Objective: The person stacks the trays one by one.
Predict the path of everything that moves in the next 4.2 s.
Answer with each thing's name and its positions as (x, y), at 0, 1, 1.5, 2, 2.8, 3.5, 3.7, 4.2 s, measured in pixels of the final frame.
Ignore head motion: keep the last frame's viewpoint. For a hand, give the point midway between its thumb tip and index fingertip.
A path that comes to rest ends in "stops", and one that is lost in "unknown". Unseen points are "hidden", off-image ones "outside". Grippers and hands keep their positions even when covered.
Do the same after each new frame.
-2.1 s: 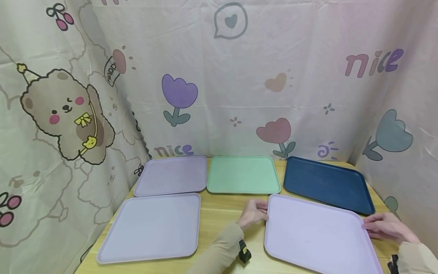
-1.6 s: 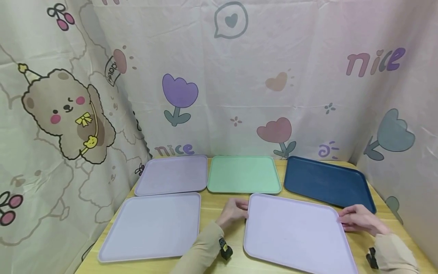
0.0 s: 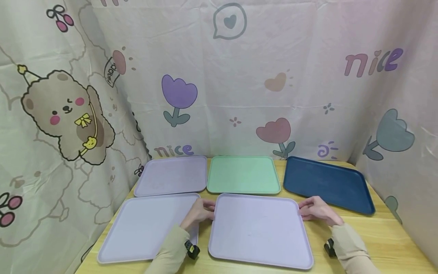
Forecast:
left hand: (210, 215) (202, 216) (202, 213) (204, 193) (203, 179) (206, 170) stops
right hand: (297, 214) (289, 214) (288, 211) (285, 195) (277, 182) (273, 173) stops

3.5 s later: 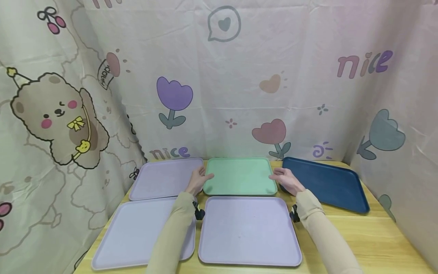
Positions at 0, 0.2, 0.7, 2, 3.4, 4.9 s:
mint green tray: (240, 177) (240, 176) (240, 176) (240, 176) (242, 176) (248, 208)
left hand: (203, 172) (203, 171) (206, 172) (205, 172) (198, 175) (200, 200)
right hand: (269, 174) (270, 173) (270, 174) (269, 174) (278, 175) (285, 204)

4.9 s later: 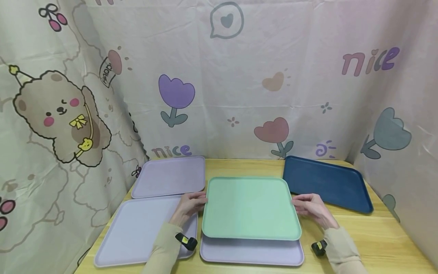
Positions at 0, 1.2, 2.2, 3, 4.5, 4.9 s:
mint green tray: (250, 207) (251, 223) (252, 226) stops
left hand: (202, 199) (201, 212) (203, 215) stops
right hand: (287, 204) (291, 216) stops

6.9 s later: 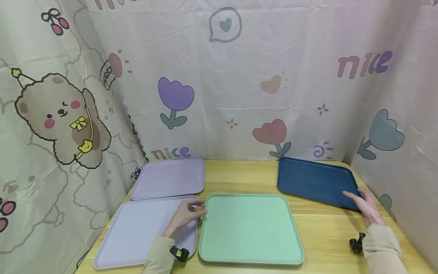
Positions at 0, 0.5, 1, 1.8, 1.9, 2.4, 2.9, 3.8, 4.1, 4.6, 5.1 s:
dark blue tray: (318, 183) (304, 181) (291, 180) (271, 178) (269, 178) (260, 178) (251, 177) stops
left hand: (200, 209) (200, 208) (199, 208) (198, 207) (198, 207) (198, 206) (196, 203) (203, 183) (208, 175) (214, 174) (214, 176)
right hand: (353, 190) (340, 187) unknown

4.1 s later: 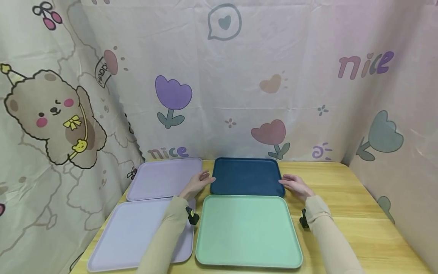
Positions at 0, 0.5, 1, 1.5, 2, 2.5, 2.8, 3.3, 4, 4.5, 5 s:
left hand: (206, 176) (212, 174) (212, 176) (211, 177) (211, 177) (208, 175) (207, 175) (206, 173) (205, 173) (203, 177) (200, 184)

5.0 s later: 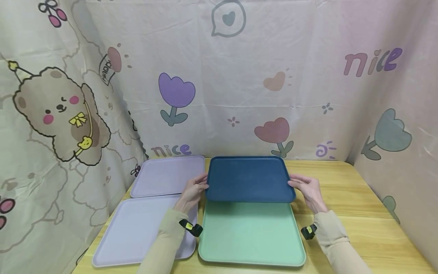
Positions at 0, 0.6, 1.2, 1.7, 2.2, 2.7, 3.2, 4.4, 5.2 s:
dark blue tray: (250, 179) (249, 187) (248, 198) (249, 206) (250, 211) (250, 217) (250, 222) (250, 224) (251, 227)
left hand: (203, 181) (201, 191) (200, 200) (200, 205) (200, 208) (200, 213) (198, 214) (205, 196) (206, 198)
right hand: (287, 180) (288, 188) (290, 198) (290, 203) (291, 208) (291, 214) (291, 217) (284, 200) (284, 203)

